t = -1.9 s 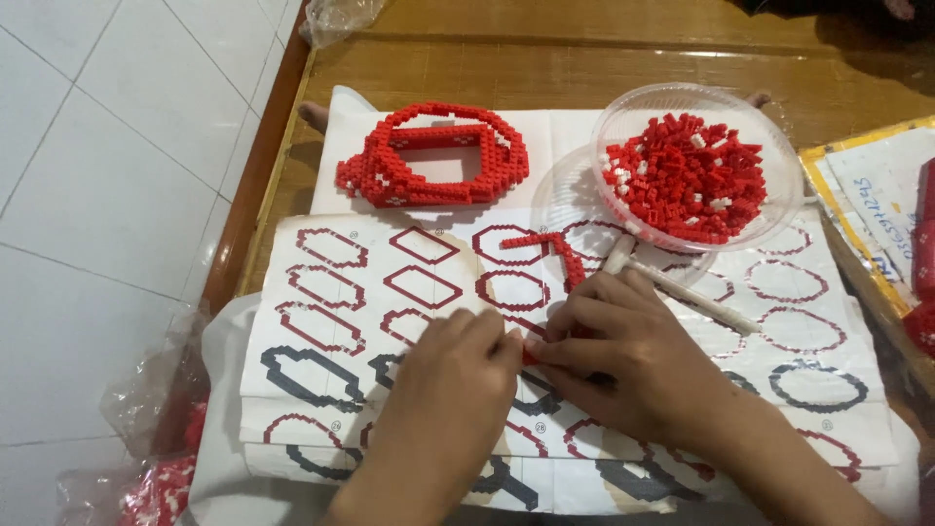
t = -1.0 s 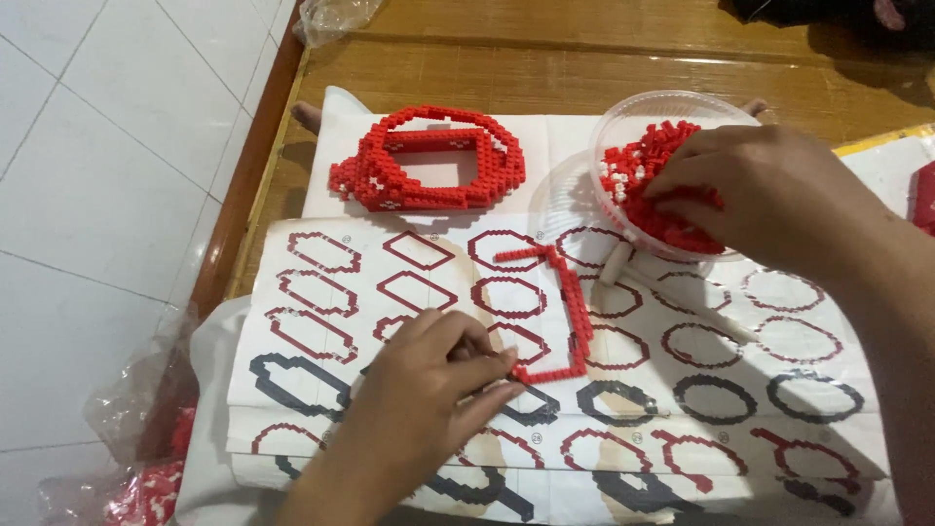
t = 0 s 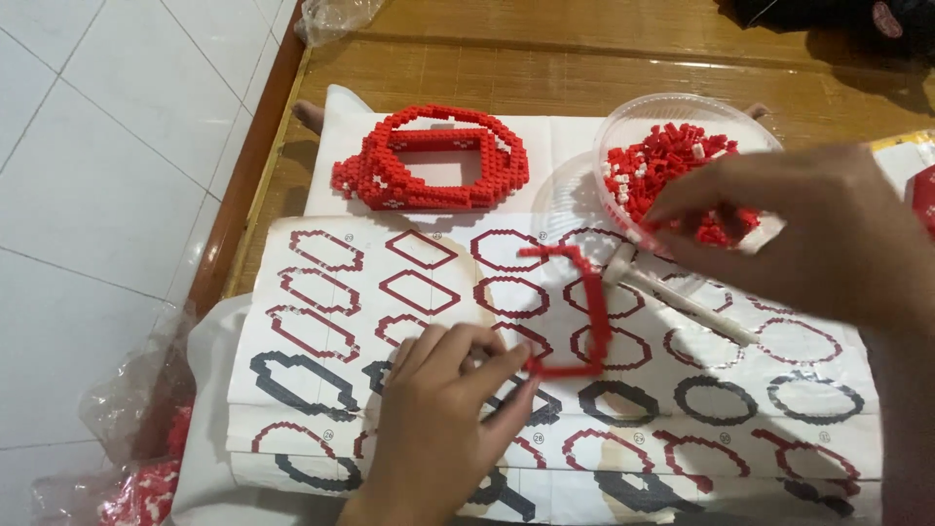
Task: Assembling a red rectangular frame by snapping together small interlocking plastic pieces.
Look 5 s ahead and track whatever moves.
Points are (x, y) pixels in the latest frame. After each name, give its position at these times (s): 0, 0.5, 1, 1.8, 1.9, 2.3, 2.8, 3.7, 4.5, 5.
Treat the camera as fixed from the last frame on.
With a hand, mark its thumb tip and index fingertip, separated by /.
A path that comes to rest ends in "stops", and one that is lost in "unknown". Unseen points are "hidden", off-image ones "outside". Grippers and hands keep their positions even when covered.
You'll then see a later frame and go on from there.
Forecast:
partial red brick frame: (596, 304) (589, 251) (582, 263) (574, 266) (573, 266) (573, 265) (573, 265) (579, 265) (587, 290) (579, 285)
small white mallet: (678, 301) (678, 301) (678, 301) (678, 301) (678, 301) (678, 301) (678, 301) (678, 301) (678, 301) (645, 334)
small red brick: (649, 226) (514, 332) (505, 329) (509, 335) (510, 335) (510, 336) (511, 336) hidden hidden hidden
left hand: (534, 383)/(533, 350) (509, 354)/(503, 326) (503, 346)/(508, 311) (499, 346)/(507, 321) (502, 347)/(509, 322) (499, 345)/(509, 324) (507, 344)/(501, 339) (503, 381)/(506, 383) (492, 370)/(519, 334) (542, 368)/(512, 301)
right hand: (659, 245)/(657, 230) (532, 352)/(519, 341) (535, 349)/(527, 335) (522, 360)/(522, 342) (524, 357)/(520, 341) (523, 358)/(520, 342) (524, 358)/(521, 342) (531, 359)/(529, 352) (616, 328)/(617, 326) (674, 346)/(645, 318)

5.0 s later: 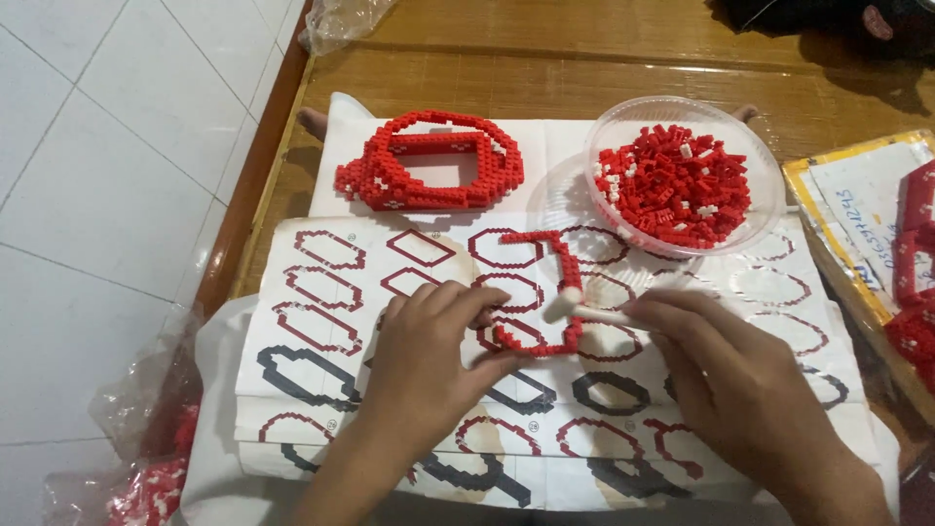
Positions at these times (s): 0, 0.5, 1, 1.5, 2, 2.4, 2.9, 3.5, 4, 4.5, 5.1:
partial red brick frame: (570, 282) (576, 286) (577, 284) (584, 286) (575, 287) (580, 288) (580, 288) (581, 291) (552, 288) (555, 281) (566, 259)
small white mallet: (621, 319) (564, 330) (575, 345) (612, 346) (649, 329) (649, 325) (644, 328) (640, 296) (662, 292) stops
left hand: (535, 361)/(507, 299) (534, 360)/(504, 294) (526, 363)/(518, 326) (509, 353)/(515, 334) (510, 354)/(513, 336) (544, 367)/(557, 356) (551, 365)/(563, 354) (523, 356)/(543, 367) (539, 367)/(535, 310) (504, 369)/(506, 337) (486, 332)/(493, 318)
right hand: (659, 339)/(631, 312) (648, 368)/(558, 328) (651, 377)/(582, 342) (665, 375)/(619, 342) (735, 341)/(659, 333) (727, 347)/(665, 332) (749, 352)/(655, 332) (706, 340)/(641, 296) (683, 317)/(668, 278) (544, 378)/(533, 340) (538, 330)/(531, 316)

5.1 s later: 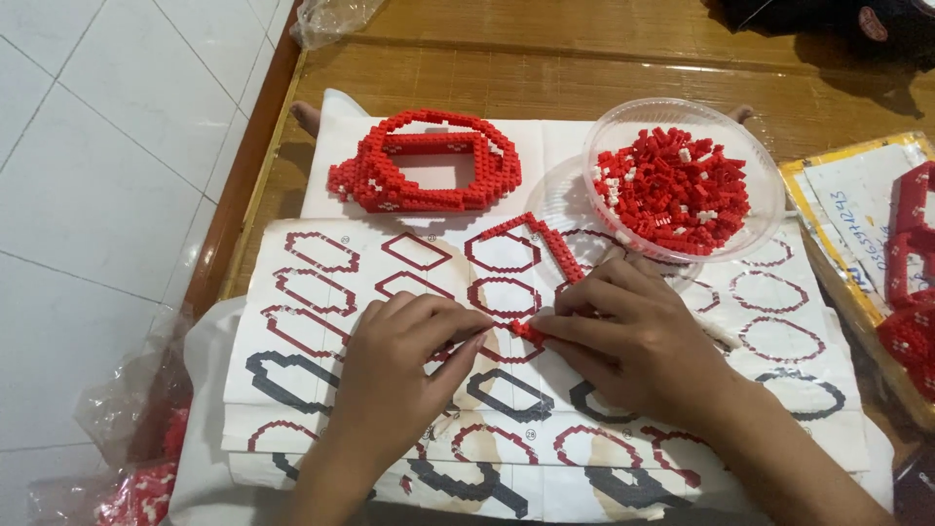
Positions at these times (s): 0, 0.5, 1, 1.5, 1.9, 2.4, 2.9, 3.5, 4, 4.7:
partial red brick frame: (567, 264) (566, 266) (569, 268) (566, 268) (565, 270) (568, 271) (562, 271) (563, 269) (545, 257) (556, 258)
small red brick: hidden hidden hidden hidden hidden hidden hidden hidden (521, 324) (495, 339)
left hand: (484, 339)/(491, 325) (483, 339)/(489, 327) (492, 358)/(488, 335) (492, 358)/(488, 337) (482, 356)/(489, 333) (483, 358)/(515, 322) (483, 357)/(512, 323) (481, 354)/(515, 323) (517, 347)/(516, 290) (490, 346)/(499, 317)
right hand: (538, 337)/(531, 323) (542, 336)/(529, 325) (537, 369)/(533, 371) (535, 368)/(520, 364) (562, 340)/(541, 347) (548, 351)/(531, 348) (621, 295)/(603, 294) (655, 207)/(634, 200) (521, 341)/(517, 325) (529, 353)/(509, 328)

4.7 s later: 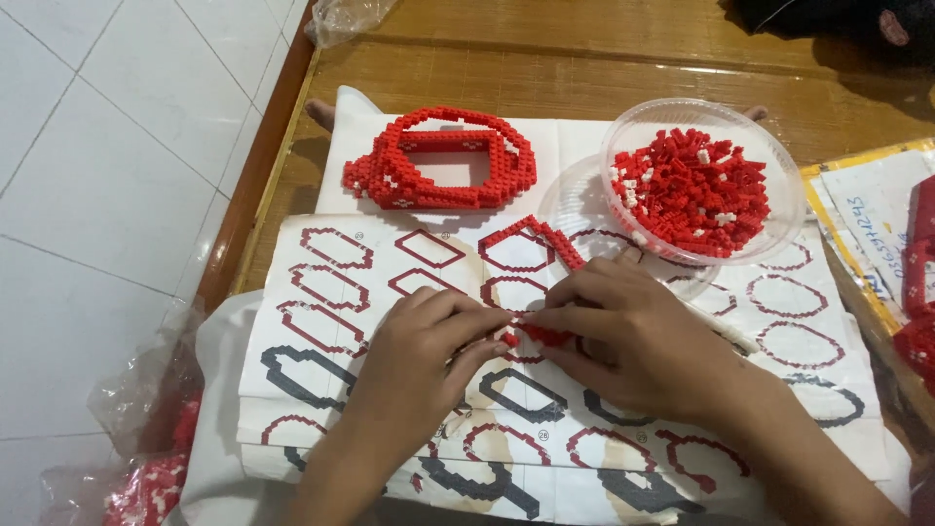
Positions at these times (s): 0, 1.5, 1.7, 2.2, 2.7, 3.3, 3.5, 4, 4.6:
left hand: (502, 344)/(512, 315) (502, 345)/(508, 316) (501, 346)/(511, 318) (503, 345)/(509, 320) (502, 342)/(506, 319) (501, 346)/(506, 323) (504, 333)/(502, 332) (504, 336)/(506, 319) (504, 338)/(513, 327)
right hand: (541, 352)/(521, 326) (523, 347)/(515, 328) stops

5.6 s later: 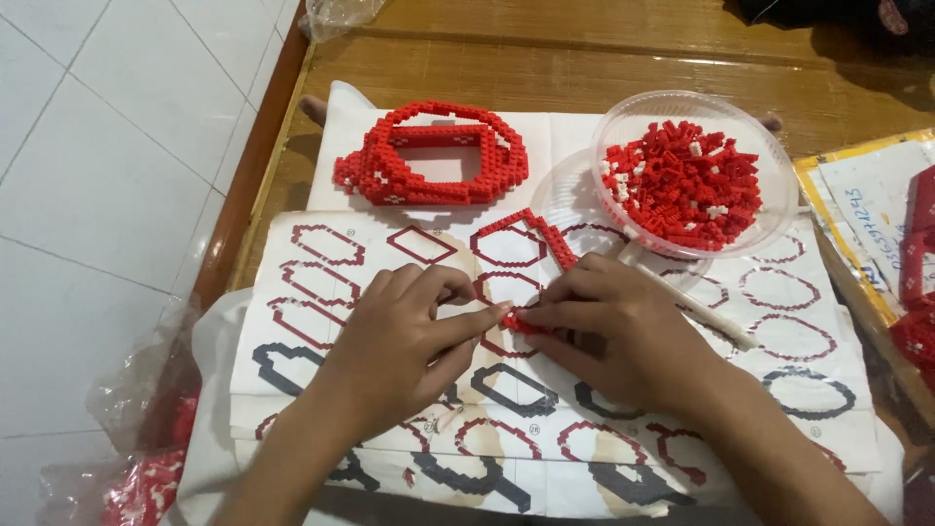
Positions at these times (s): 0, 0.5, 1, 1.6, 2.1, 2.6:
partial red brick frame: (562, 254) (565, 253) (566, 253) (579, 259) (582, 269) (562, 319)
left hand: (477, 337)/(500, 314) (475, 336)/(509, 303) (474, 334)/(512, 300) (495, 322)/(508, 299) (517, 307)/(502, 313) (475, 302)/(477, 298)
right hand: (525, 337)/(519, 319) (542, 340)/(529, 312) (544, 337)/(533, 305) (554, 331)/(546, 312) (746, 174)/(757, 147) (662, 199)/(630, 187)

